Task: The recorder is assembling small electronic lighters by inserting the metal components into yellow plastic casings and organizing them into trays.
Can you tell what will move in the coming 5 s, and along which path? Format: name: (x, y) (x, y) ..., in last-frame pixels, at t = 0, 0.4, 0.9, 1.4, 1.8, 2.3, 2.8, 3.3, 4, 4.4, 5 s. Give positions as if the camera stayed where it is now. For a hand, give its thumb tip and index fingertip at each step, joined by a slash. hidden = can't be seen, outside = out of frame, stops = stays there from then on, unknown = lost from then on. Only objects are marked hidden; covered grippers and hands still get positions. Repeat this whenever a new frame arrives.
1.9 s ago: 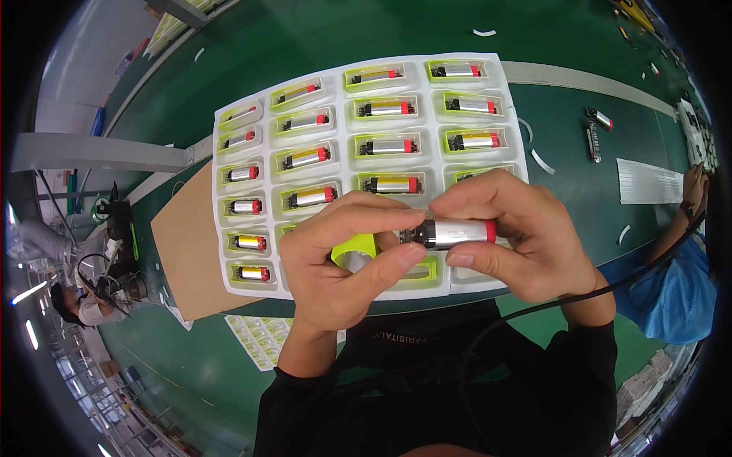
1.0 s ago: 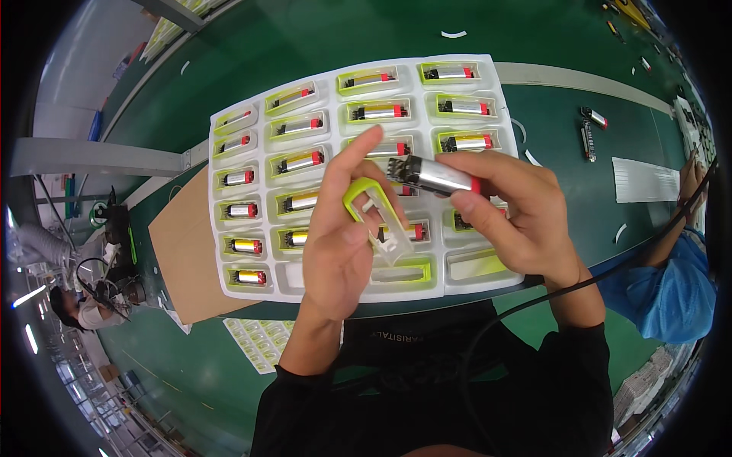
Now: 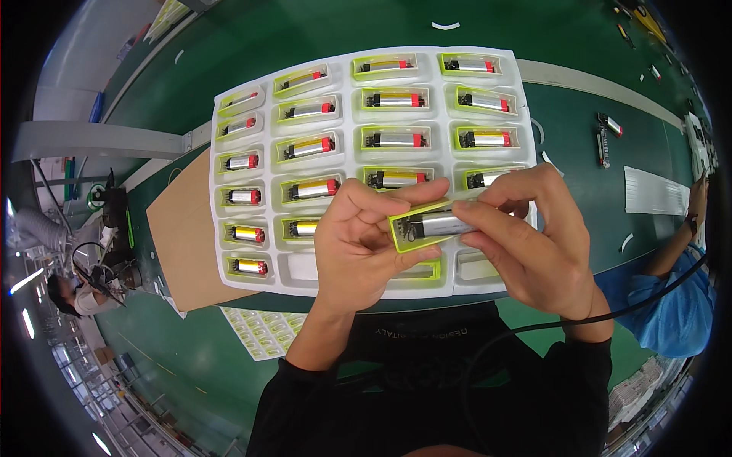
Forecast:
yellow-white plastic casing: (435, 225) (432, 221) (433, 205) (432, 207) (433, 225) (468, 267) (420, 320) (423, 323) (311, 270) (308, 273) hidden
silver battery module with red cap: (441, 224) (439, 218) (432, 210) hidden hidden hidden (433, 303) (435, 307) (314, 270) (309, 274) hidden
left hand: (432, 255)/(401, 210) (432, 251)/(397, 210) (433, 237)/(416, 185) (414, 213)/(421, 191) (422, 233)/(431, 204) (444, 280)/(452, 248) (398, 289)/(370, 270) (402, 290)/(384, 262) (290, 272)/(285, 260) (288, 274)/(282, 262) (329, 275)/(329, 268)
right hand: (477, 240)/(465, 207) (470, 226)/(454, 191) (454, 208)/(453, 177) (445, 218)/(451, 187) (456, 240)/(463, 208) (489, 274)/(477, 247) (432, 328)/(444, 333) (414, 332)/(436, 327) (547, 195)/(555, 171) (596, 100)/(594, 93) (621, 79)/(619, 77)

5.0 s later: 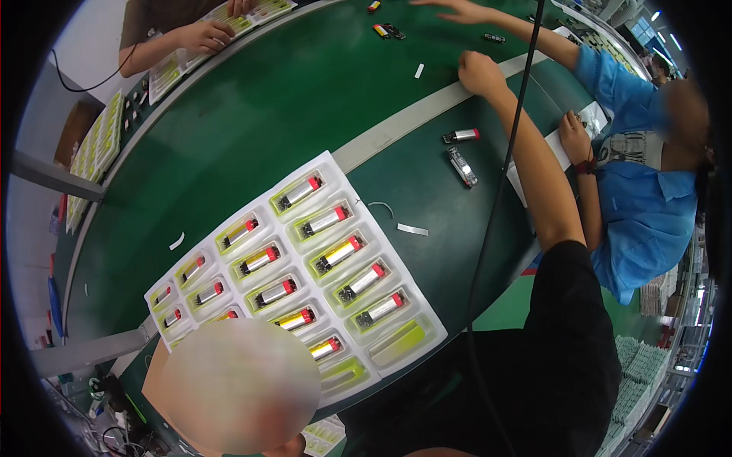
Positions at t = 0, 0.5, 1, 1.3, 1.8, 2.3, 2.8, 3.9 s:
yellow-white plastic casing: (339, 377) (339, 377) (339, 377) (339, 377) (269, 392) (292, 371) (295, 355) (309, 348)
silver battery module with red cap: (462, 136) (461, 134) (419, 210) (366, 344) (307, 364) (298, 372) (303, 361) (303, 352)
left hand: (284, 403)/(280, 400) (322, 376)/(318, 367) (312, 371)/(301, 362) (335, 392)/(327, 374) (292, 397)/(249, 366) (316, 377)/(280, 354) (315, 375)/(279, 338) (322, 360)/(294, 336)
right hand: (463, 67)/(461, 64) (470, 141)/(459, 123) (438, 202)/(418, 177) (410, 339)/(363, 323) (337, 355)/(314, 333) (340, 351)/(311, 339) (347, 339)/(328, 321) (326, 339)/(315, 314)

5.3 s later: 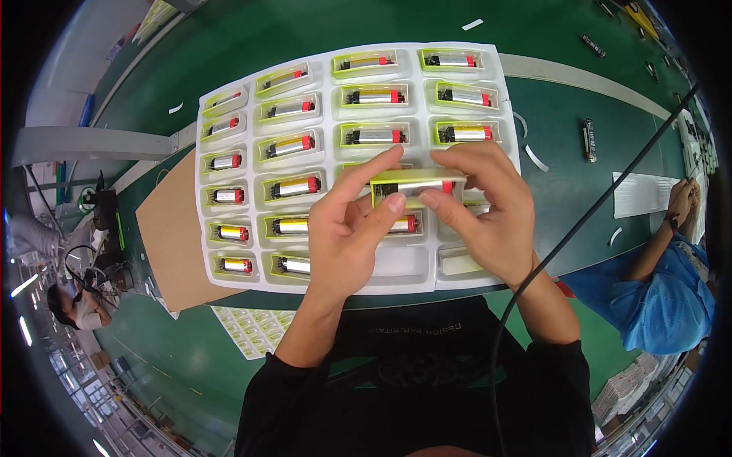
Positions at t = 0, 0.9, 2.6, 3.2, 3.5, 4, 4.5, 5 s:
yellow-white plastic casing: (417, 185) (419, 198) (389, 270) (398, 267) (391, 267) stops
silver battery module with red cap: (416, 189) hidden (387, 277) (406, 267) (393, 267) stops
yellow-white plastic casing: (462, 264) (462, 264) (462, 264) (462, 264) (493, 256) (408, 211) (383, 203) (378, 218)
silver battery module with red cap: (592, 46) (592, 46) (592, 46) (592, 46) (549, 27) (532, 57) (460, 199) (465, 220)
left hand: (401, 198)/(395, 152) (395, 206)/(393, 178) (362, 274)/(359, 264) (411, 284)/(413, 261) (468, 276)/(486, 247) (390, 198)/(395, 147) (428, 226)/(434, 161) (415, 248)/(423, 200)
right hand: (432, 196)/(438, 157) (426, 208)/(437, 187) (528, 183)/(545, 152) (583, 104)/(599, 116) (550, 46)/(556, 41) (520, 59)/(478, 67) (470, 165)/(437, 254) (456, 187)/(433, 272)

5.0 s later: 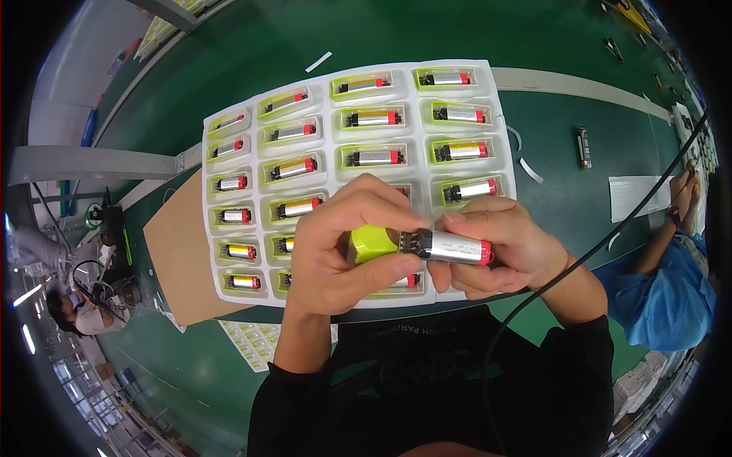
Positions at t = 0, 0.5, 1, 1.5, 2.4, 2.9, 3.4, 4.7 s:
yellow-white plastic casing: (375, 243) (369, 254) (336, 227) (357, 211) (438, 224) (438, 225) (435, 222) (502, 230)
silver battery module with red cap: (448, 247) (450, 255) (410, 197) (408, 198) (452, 224) (449, 223) (445, 218) (552, 222)
left hand: (412, 265)/(418, 222) (406, 261)/(413, 225) (343, 206)/(352, 186) (387, 203)/(385, 164) (410, 251)/(399, 202) (414, 250)/(397, 211) (413, 250)/(391, 214) (490, 230)/(522, 174)
right hand: (449, 207)/(429, 286) (447, 217)/(428, 290) (458, 215)/(437, 177) (436, 244)/(420, 198) (467, 250)/(469, 208) (460, 247)/(464, 210) (449, 232)/(460, 192) (518, 194)/(456, 165)

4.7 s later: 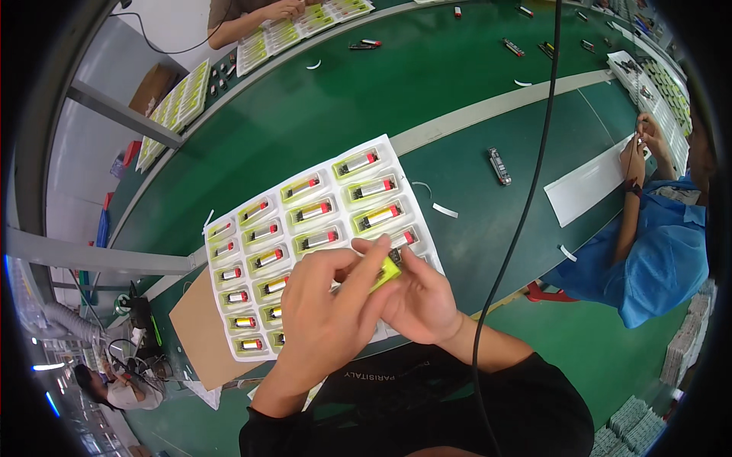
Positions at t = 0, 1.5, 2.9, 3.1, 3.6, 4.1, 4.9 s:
yellow-white plastic casing: (383, 272) (322, 307) (379, 292) (379, 289) (378, 286) (373, 273) (381, 283)
silver battery module with red cap: (395, 258) (351, 303) (381, 292) (381, 288) (376, 285) hidden hidden
left hand: (368, 275)/(367, 233) (350, 318)/(341, 302) (354, 310)/(337, 285) (354, 306)/(338, 284) (352, 302)/(335, 272) (351, 284)/(346, 264) (358, 293)/(355, 273)
right hand: (407, 240)/(358, 234) (360, 308)/(368, 299) (385, 304)/(364, 281) (381, 299)/(363, 278) (367, 287)/(369, 261) (368, 283)/(368, 261) (376, 295)/(370, 270)

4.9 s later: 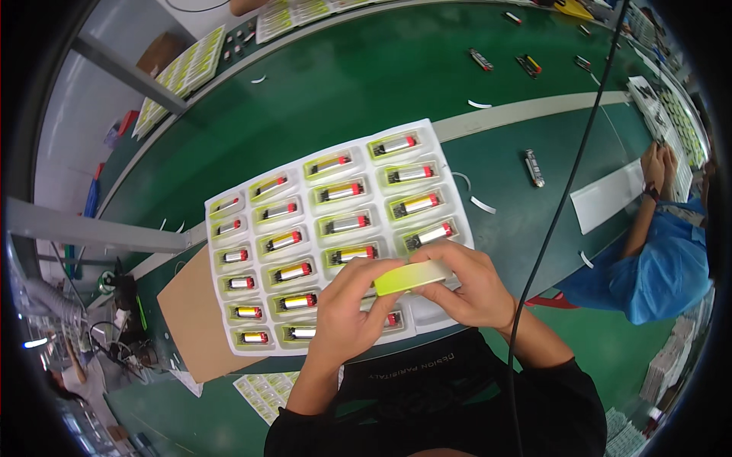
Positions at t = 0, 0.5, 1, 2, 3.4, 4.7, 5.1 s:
yellow-white plastic casing: (300, 332) (300, 332) (300, 332) (300, 332) (300, 332) (251, 223) (236, 192)
silver battery module with red cap: (303, 332) (303, 332) (303, 332) (303, 332) (303, 332) (255, 224) (240, 193)
yellow-white plastic casing: (385, 321) (385, 321) (385, 321) (385, 321) (385, 321) (313, 198) (289, 172)
silver battery module with red cap: (389, 320) (389, 320) (389, 320) (389, 320) (389, 320) (314, 198) (291, 172)
yellow-white plastic casing: (412, 276) (407, 280) (406, 261) (395, 293) (440, 300) (373, 169) (349, 148)
silver battery module with red cap: hidden hidden hidden hidden (440, 300) (374, 169) (349, 148)
white compartment tray: (312, 234) (312, 234) (312, 234) (312, 234) (312, 234) (270, 155) (258, 135)
left hand: (396, 286)/(396, 263) (383, 284)/(384, 266) (390, 277)/(382, 250) (368, 306)/(355, 277) (193, 291)/(191, 287) (167, 158)/(172, 165) (166, 134)/(171, 142)
right hand: (417, 289)/(415, 261) (408, 284)/(401, 266) (417, 276)/(408, 252) (405, 299)/(393, 271) (471, 248)/(468, 229) (342, 55)/(350, 55) (324, 39)/(332, 38)

